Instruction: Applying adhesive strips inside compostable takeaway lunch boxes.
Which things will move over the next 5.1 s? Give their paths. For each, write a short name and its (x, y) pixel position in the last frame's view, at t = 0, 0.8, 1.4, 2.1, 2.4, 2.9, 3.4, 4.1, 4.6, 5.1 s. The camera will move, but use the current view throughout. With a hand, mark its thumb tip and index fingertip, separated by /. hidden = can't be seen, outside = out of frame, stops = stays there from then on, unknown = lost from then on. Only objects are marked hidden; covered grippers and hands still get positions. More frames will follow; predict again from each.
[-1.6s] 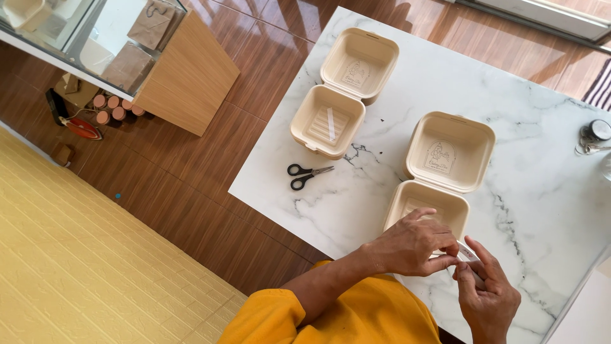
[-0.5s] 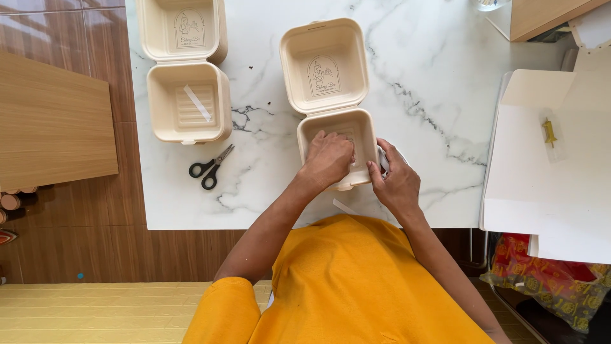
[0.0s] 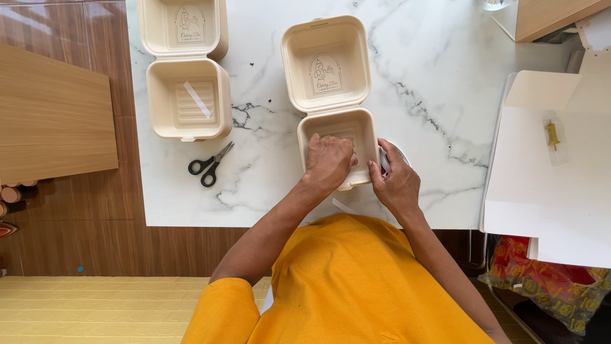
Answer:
white tape roll: (392, 158) (394, 158) (392, 156) (399, 160) (396, 166) (389, 170) (398, 157) (377, 154) (376, 162) (370, 164)
beige clamshell lunch box: (332, 110) (332, 110) (332, 110) (333, 113) (331, 111) (316, 110) (156, 45) (178, 60) stops
white adhesive strip: hidden (344, 155) (342, 154) (340, 153) (340, 153) (267, 129) (181, 101) (193, 106) stops
left hand: (355, 162)/(345, 158) (346, 178)/(337, 149) (351, 198)/(341, 148) (353, 188)/(345, 187) (346, 185)/(343, 185) (294, 144)/(292, 139) (176, 130)/(182, 130) (297, 146)/(294, 124) (363, 164)/(356, 159) (329, 154)/(304, 117)
right hand: (371, 163)/(379, 139) (372, 165)/(380, 142) (372, 164)/(380, 141) (381, 161)/(379, 147) (364, 185)/(380, 148) (357, 185)/(371, 150) (390, 170)/(395, 139) (371, 179)/(371, 151) (367, 186)/(374, 156) (365, 182)/(363, 167)

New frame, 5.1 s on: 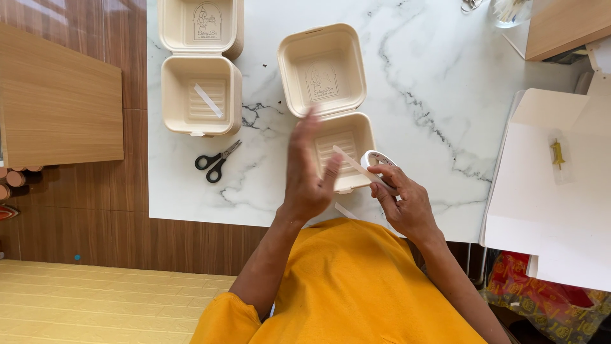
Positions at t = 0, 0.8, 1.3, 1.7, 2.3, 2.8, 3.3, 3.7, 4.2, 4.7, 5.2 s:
white tape roll: (379, 168) (383, 175) (385, 157) (384, 163) (382, 161) (383, 163) (382, 166) (383, 169) (388, 171) (391, 169) (390, 175)
beige clamshell lunch box: (330, 114) (330, 114) (330, 114) (330, 114) (330, 114) (330, 114) (330, 114) (330, 114) (331, 116) (331, 113) (212, 6)
white adhesive strip: (351, 162) hidden hidden hidden (338, 155) (342, 155) (342, 158) (335, 156) (337, 153) (344, 155) hidden
left hand: (340, 155)/(317, 118) (379, 185)/(376, 183) (350, 158)/(348, 160) (349, 161)/(348, 163) (327, 149)/(324, 131) (350, 179)/(334, 148) (368, 196)/(334, 140) (350, 202)/(347, 182) (348, 190)/(342, 186) (354, 185)/(355, 175) (182, 125)/(192, 120)
right hand: (373, 185)/(372, 170) (388, 182)/(390, 164) (376, 161)/(385, 136) (374, 168)/(379, 144) (374, 168)/(378, 144) (376, 168)/(380, 144) (373, 167)/(378, 144) (377, 172)/(380, 151) (379, 184)/(381, 151) (368, 181)/(387, 146) (369, 184)/(383, 153)

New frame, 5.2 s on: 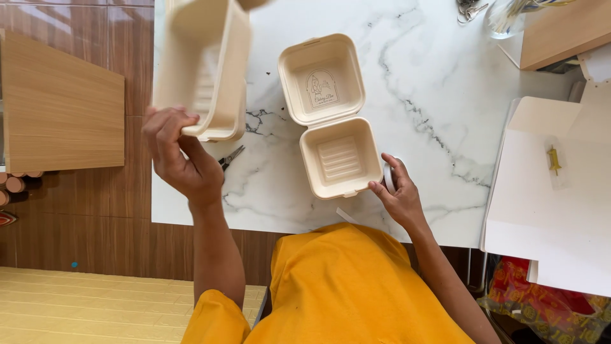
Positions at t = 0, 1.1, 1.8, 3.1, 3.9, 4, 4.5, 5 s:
white tape roll: (390, 177) (377, 158) (378, 179) (384, 182) (404, 166) (404, 165) (386, 172) (387, 172)
beige clamshell lunch box: (218, 8) (199, 61) stops
white adhesive strip: hidden hidden (355, 167) (356, 187) hidden hidden hidden hidden
left hand: (186, 124)/(195, 119) (374, 178)/(369, 144) (341, 155)/(334, 152) (370, 188)/(369, 184) (345, 154)/(350, 142) (352, 155)/(354, 143) (354, 164)/(363, 148) (356, 166)/(347, 146)
right hand: (369, 185)/(383, 155) (377, 184)/(375, 171) (369, 189)/(369, 165) (377, 187)/(379, 163) (413, 165)/(416, 146) (398, 163)/(406, 145) (371, 173)/(380, 151) (372, 173)/(381, 152)

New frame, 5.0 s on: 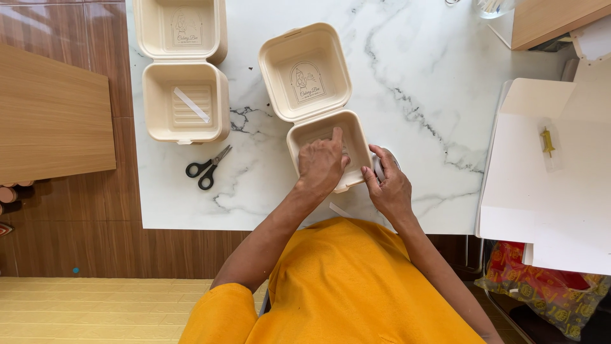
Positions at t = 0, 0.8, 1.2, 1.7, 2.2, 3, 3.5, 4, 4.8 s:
beige clamshell lunch box: (318, 115) (318, 115) (318, 115) (318, 115) (318, 115) (318, 115) (318, 115) (326, 107) (309, 101)
white adhesive strip: hidden hidden hidden (337, 158) (326, 155) (331, 160) (327, 155) (327, 155) (324, 150)
left hand: (349, 162)/(338, 142) (346, 161)/(350, 143) (341, 169)/(343, 146) (335, 153)/(323, 129) (333, 170)/(343, 159) (352, 201)/(334, 153) (345, 201)/(304, 138) (350, 185)/(346, 178) (335, 175)/(337, 164)

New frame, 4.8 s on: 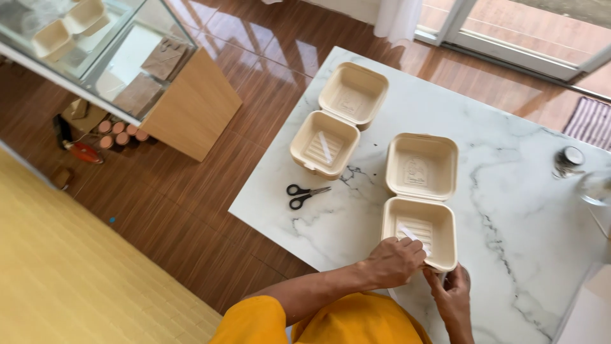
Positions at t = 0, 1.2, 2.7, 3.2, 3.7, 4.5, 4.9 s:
white tape roll: (451, 278) (486, 275) (475, 283) (478, 289) (475, 286) (469, 285) (469, 285)
beige clamshell lunch box: (420, 198) (401, 140) stops
white adhesive strip: (414, 240) (378, 168) stops
white adhesive strip: hidden hidden (460, 273) hidden hidden (431, 252) (431, 248)
left hand: (412, 267)/(416, 257) (397, 215)/(413, 207) (460, 289)/(466, 277) (471, 294)/(469, 289) (443, 259)/(436, 258) (435, 259)/(439, 228) (412, 244)/(426, 233)
right hand: (426, 270)/(442, 257) (479, 296)/(482, 280) (467, 292)/(476, 280) (475, 297)/(486, 273) (474, 281)/(483, 268) (454, 278)/(466, 267) (455, 278)/(465, 267)

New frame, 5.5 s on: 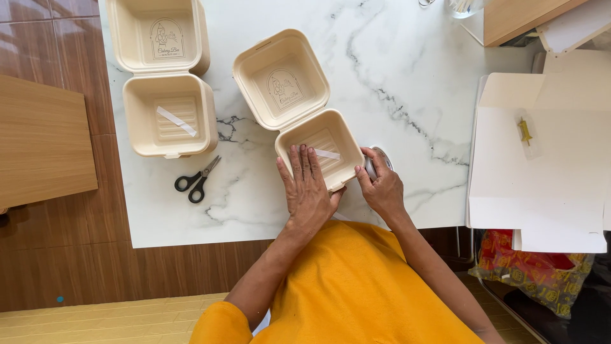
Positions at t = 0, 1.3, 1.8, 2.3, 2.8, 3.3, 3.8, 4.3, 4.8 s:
white tape roll: (377, 162) (381, 165) (379, 170) (377, 168) (392, 152) (364, 160) (369, 161) (356, 169) (352, 170)
beige clamshell lunch box: (303, 119) (305, 120) (303, 120) (269, 83) (143, 60) (159, 73) stops
white adhesive strip: (323, 153) (318, 153) (318, 153) (247, 131) (164, 106) (174, 115) stops
left hand: (343, 192)/(308, 150) (344, 190)/(334, 189) (340, 183)/(336, 179) (259, 172)/(255, 162) (167, 152)/(182, 136) (294, 152)/(297, 135) (357, 181)/(353, 168) (340, 166)/(334, 164) (318, 169)/(289, 125)
right hand: (358, 167)/(362, 150) (365, 164)/(361, 152) (350, 181)/(362, 152) (349, 176)/(358, 150) (379, 163)/(397, 133) (356, 181)/(354, 160) (354, 187)/(354, 168) (351, 191)/(351, 160) (347, 184)/(350, 172)

